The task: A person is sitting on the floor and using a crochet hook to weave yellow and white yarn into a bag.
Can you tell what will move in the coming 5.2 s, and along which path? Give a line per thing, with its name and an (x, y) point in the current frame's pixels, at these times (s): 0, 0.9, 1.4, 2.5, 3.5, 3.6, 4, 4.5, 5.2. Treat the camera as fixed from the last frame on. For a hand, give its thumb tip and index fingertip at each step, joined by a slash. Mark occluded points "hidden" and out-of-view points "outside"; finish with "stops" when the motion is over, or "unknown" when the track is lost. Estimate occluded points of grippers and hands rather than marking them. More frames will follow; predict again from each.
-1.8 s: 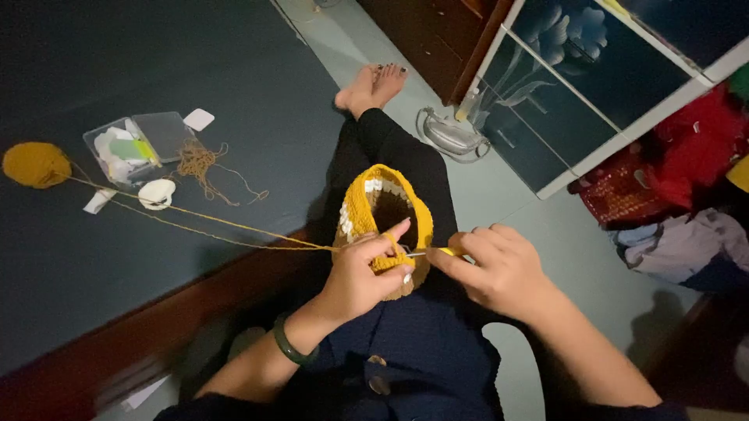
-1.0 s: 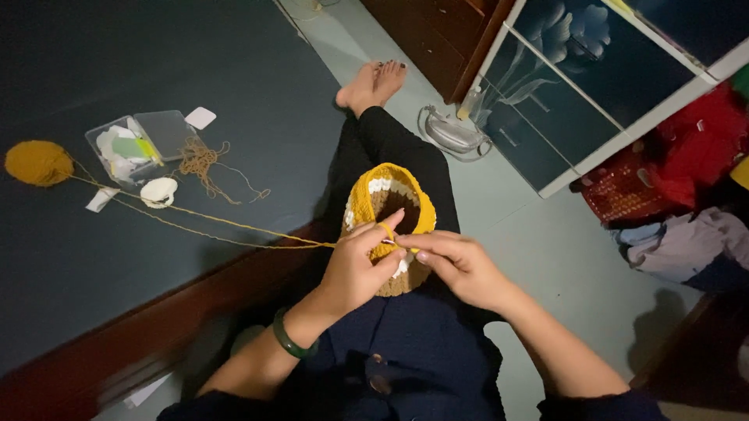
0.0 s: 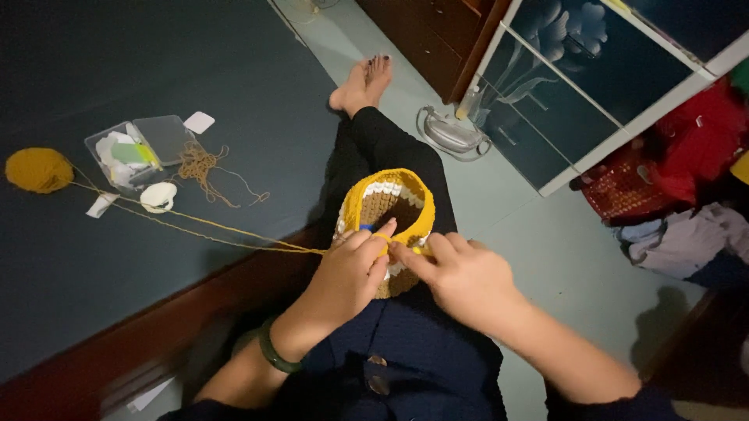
right hand: (428, 266)/(403, 250) (434, 259)/(422, 251) (409, 253)/(398, 238) (436, 253)/(420, 245) (429, 254)/(399, 247) (428, 254)/(398, 246) (421, 267)/(392, 249) (417, 265)/(390, 246) (418, 263)/(395, 256)

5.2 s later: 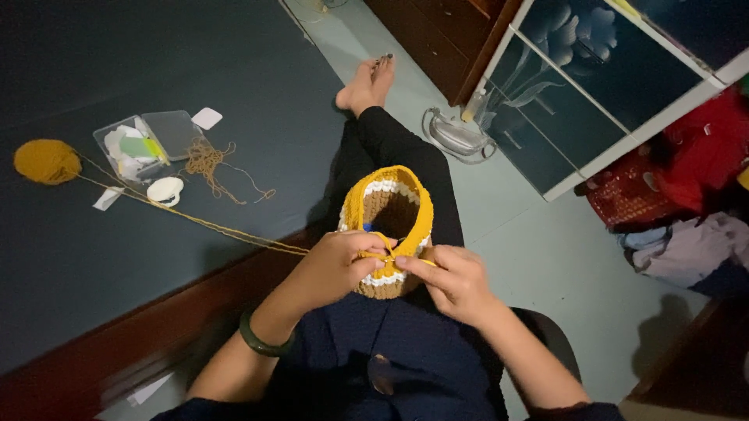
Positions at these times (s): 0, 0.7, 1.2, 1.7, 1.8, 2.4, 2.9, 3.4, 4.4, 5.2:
yellow-handled crochet hook: (424, 263) (420, 261) (413, 254) (405, 251) (411, 254) (429, 257) (431, 258) (410, 252) (437, 249) (413, 246)
left hand: (382, 264)/(390, 252) (386, 260)/(390, 240) (392, 255)/(391, 234) (403, 255)/(391, 233) (404, 261)/(394, 231) (391, 269)/(398, 245) (383, 276)/(405, 249) (393, 257)/(396, 234) (400, 270)/(408, 238) (401, 255)/(400, 244)
right hand: (422, 263)/(400, 256) (421, 270)/(398, 254) (417, 265)/(399, 247) (408, 259)/(409, 239) (410, 261)/(408, 241) (438, 253)/(418, 252) (441, 252)/(423, 257) (415, 256)/(394, 240) (451, 249)/(424, 248) (418, 251)/(396, 234)

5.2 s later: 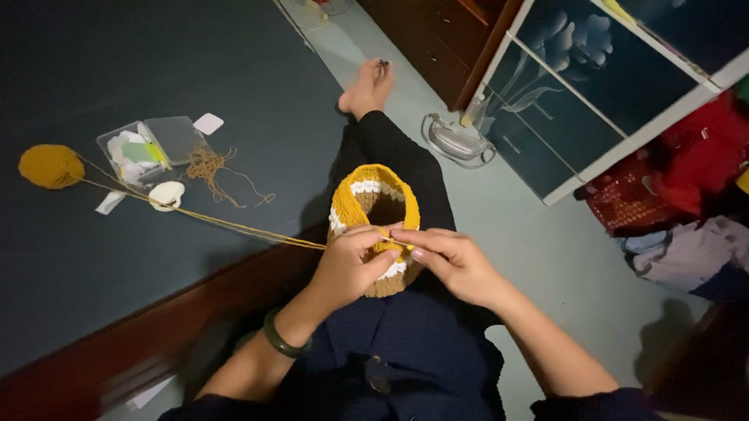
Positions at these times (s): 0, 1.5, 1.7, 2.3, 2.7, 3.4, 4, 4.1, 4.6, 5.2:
yellow-handled crochet hook: (410, 247) (429, 252) (427, 254) (409, 253) (433, 265) (408, 244) (443, 249) (442, 249) (423, 252) (425, 244)
left hand: (398, 256)/(396, 246) (387, 257)/(398, 245) (389, 256)/(395, 241) (405, 264)/(396, 235) (395, 259)/(393, 252) (400, 255)/(394, 207) (402, 263)/(407, 219) (403, 267)/(414, 232) (399, 258)/(407, 246) (386, 249)/(402, 229)
right hand: (415, 252)/(393, 235) (433, 263)/(412, 253) (427, 264)/(408, 251) (410, 260)/(411, 250) (436, 266)/(425, 259) (412, 249)/(406, 233) (450, 244)/(431, 249) (449, 245)/(436, 252) (432, 256)/(411, 242) (439, 250)/(409, 242)

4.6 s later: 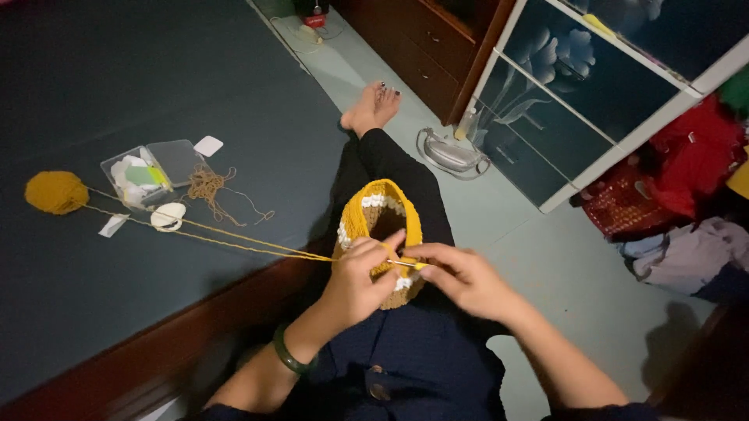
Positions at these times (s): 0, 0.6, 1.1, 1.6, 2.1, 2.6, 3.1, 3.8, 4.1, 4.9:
yellow-handled crochet hook: (420, 267) (421, 259) (414, 257) (431, 267) (414, 263) (427, 262) (441, 271) (425, 260) (435, 260) (417, 274)
left hand: (397, 273)/(404, 261) (383, 264)/(398, 245) (385, 257)/(388, 249) (398, 276)/(391, 252) (393, 266)/(398, 255) (405, 274)/(398, 233) (397, 291)/(404, 284) (387, 267)/(399, 245) (394, 269)/(401, 255) (402, 277)/(394, 261)
right hand: (428, 270)/(408, 257) (435, 263)/(406, 256) (417, 271)/(394, 249) (432, 273)/(404, 259) (425, 270)/(396, 248) (435, 265)/(421, 261) (455, 267)/(439, 270) (439, 260)/(409, 254) (442, 269)/(417, 262) (417, 278)/(412, 269)

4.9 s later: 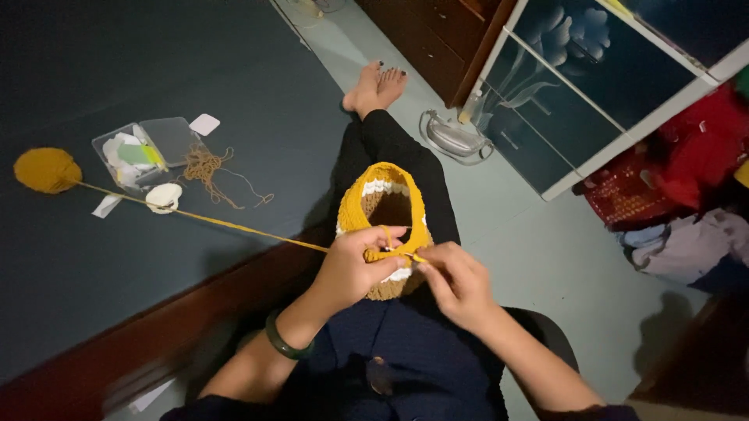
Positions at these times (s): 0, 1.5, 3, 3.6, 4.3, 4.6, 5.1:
yellow-handled crochet hook: (421, 261) (455, 256) (442, 253) (424, 256) (436, 266) (422, 262) (420, 258)
left hand: (407, 264)/(399, 247) (409, 279)/(422, 259) (402, 263)/(405, 257) (396, 252)/(397, 240) (404, 266)/(403, 261) (405, 267)/(405, 256) (407, 266)/(404, 224)
right hand: (422, 265)/(417, 255) (463, 251)/(443, 256) (449, 263)/(420, 252) (427, 265)/(418, 254) (445, 270)/(438, 265) (431, 273)/(409, 251) (429, 268)/(415, 251)

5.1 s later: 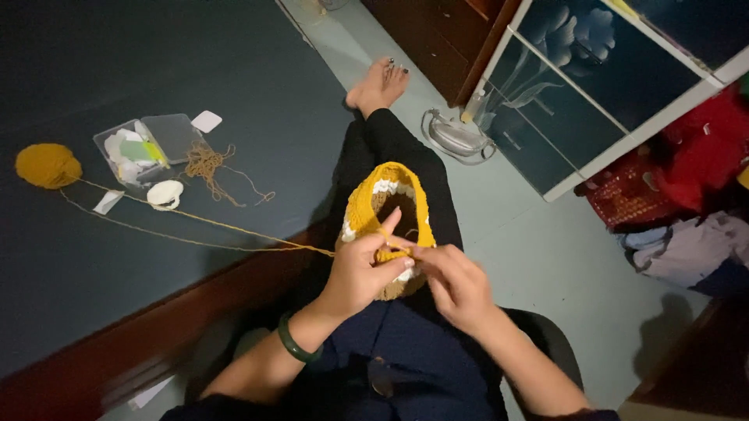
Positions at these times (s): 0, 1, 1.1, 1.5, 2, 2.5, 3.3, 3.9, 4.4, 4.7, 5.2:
yellow-handled crochet hook: (419, 256) (451, 263) (437, 261) (426, 249) (435, 251) (424, 247) (438, 264) (422, 254) (439, 257) (451, 262) (418, 237)
left hand: (405, 264)/(403, 222) (408, 277)/(410, 272) (409, 268)/(410, 262) (389, 252)/(406, 228) (394, 255)/(403, 249) (388, 246)/(391, 238) (403, 255)/(404, 244) (407, 261)/(409, 238) (405, 273)/(409, 260) (402, 279)/(414, 268) (385, 245)/(378, 255)
right hand: (428, 266)/(413, 249) (461, 263)/(441, 263) (443, 265)/(422, 251) (437, 256)/(411, 240) (441, 262)/(413, 245) (428, 261)/(409, 243) (444, 266)/(438, 262) (423, 263)/(428, 252) (456, 254)/(446, 257) (467, 252)/(469, 264) (414, 249)/(417, 234)

